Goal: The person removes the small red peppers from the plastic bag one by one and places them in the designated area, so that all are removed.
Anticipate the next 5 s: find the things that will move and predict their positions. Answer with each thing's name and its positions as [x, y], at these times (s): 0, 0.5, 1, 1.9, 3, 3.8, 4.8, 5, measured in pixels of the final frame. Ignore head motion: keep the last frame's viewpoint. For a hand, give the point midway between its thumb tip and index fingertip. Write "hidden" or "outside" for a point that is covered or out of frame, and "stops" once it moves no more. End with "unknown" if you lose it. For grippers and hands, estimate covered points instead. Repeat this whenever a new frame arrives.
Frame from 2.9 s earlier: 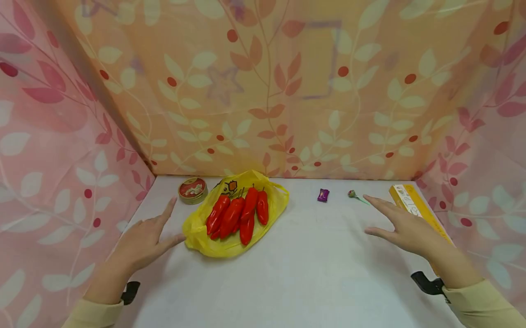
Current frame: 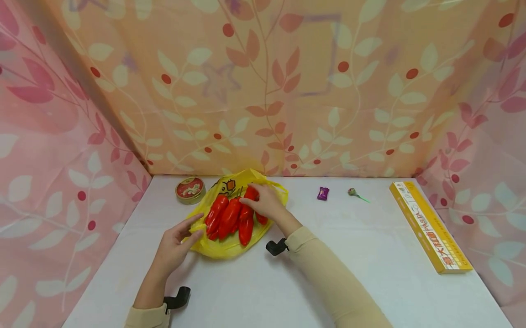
red chili pepper: [250, 198] [248, 204] [264, 213] [312, 219] [381, 231] [394, 236] stops
right hand: [242, 193] [241, 198] [254, 201] [302, 205] [376, 216] [389, 222] [349, 203] [334, 202]

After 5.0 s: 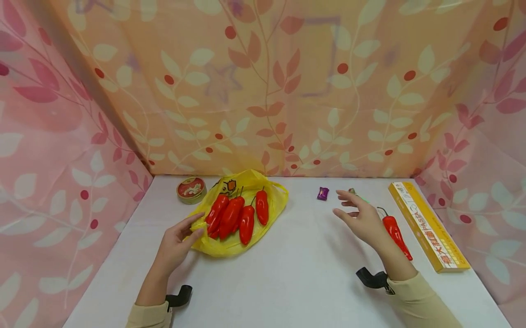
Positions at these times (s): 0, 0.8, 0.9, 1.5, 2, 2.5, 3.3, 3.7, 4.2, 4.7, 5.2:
red chili pepper: [262, 207] [262, 207] [262, 207] [262, 207] [261, 208] [260, 212] [282, 221] [304, 220] [331, 226] [363, 227] [375, 233]
right hand: [334, 201] [283, 197] [278, 197] [259, 197] [253, 201] [255, 202] [275, 209] [297, 207] [326, 213] [359, 214] [371, 221]

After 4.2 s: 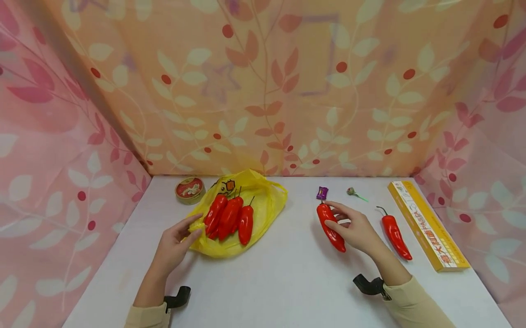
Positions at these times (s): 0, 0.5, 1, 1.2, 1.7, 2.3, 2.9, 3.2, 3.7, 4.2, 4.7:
red chili pepper: [330, 227] [363, 227] [375, 233] [377, 234] stops
right hand: [325, 213] [359, 214] [370, 221] [372, 223] [376, 227] [372, 220] [329, 213] [302, 213] [266, 208] [245, 211] [242, 214]

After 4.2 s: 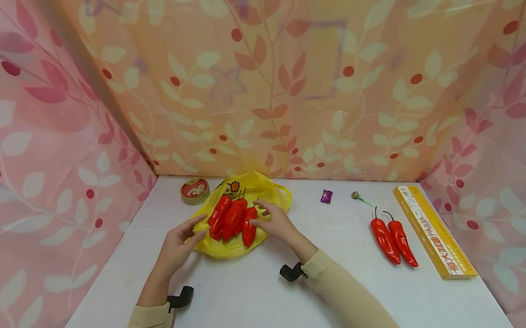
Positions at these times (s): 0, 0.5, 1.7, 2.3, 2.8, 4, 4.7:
red chili pepper: [249, 227] [249, 227] [271, 230] [310, 229] [347, 235] [371, 242] [373, 243]
right hand: [249, 213] [246, 216] [264, 215] [303, 215] [340, 221] [363, 228] [331, 210]

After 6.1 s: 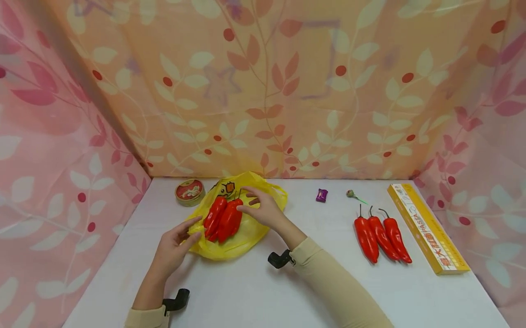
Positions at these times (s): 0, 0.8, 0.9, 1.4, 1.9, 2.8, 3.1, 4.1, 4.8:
red chili pepper: [229, 220] [228, 221] [228, 221] [233, 219] [255, 221] [296, 225] [313, 226] [351, 238] [353, 240]
right hand: [237, 198] [223, 205] [224, 206] [229, 203] [249, 203] [286, 206] [303, 212] [344, 224] [344, 225]

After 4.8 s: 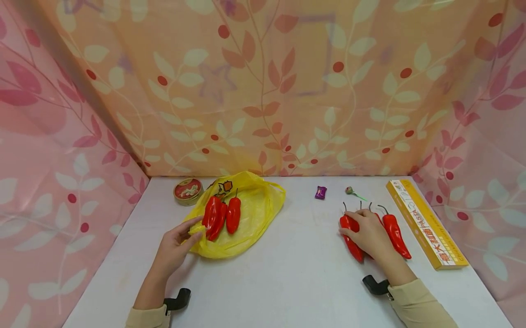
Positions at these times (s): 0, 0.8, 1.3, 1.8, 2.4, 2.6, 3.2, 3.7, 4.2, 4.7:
red chili pepper: [233, 215] [233, 215] [233, 215] [233, 215] [233, 216] [233, 217] [236, 224] [254, 229] [293, 226] [320, 236]
right hand: [343, 222] [303, 204] [260, 197] [235, 196] [226, 204] [226, 206] [226, 212] [243, 216] [284, 210] [312, 221]

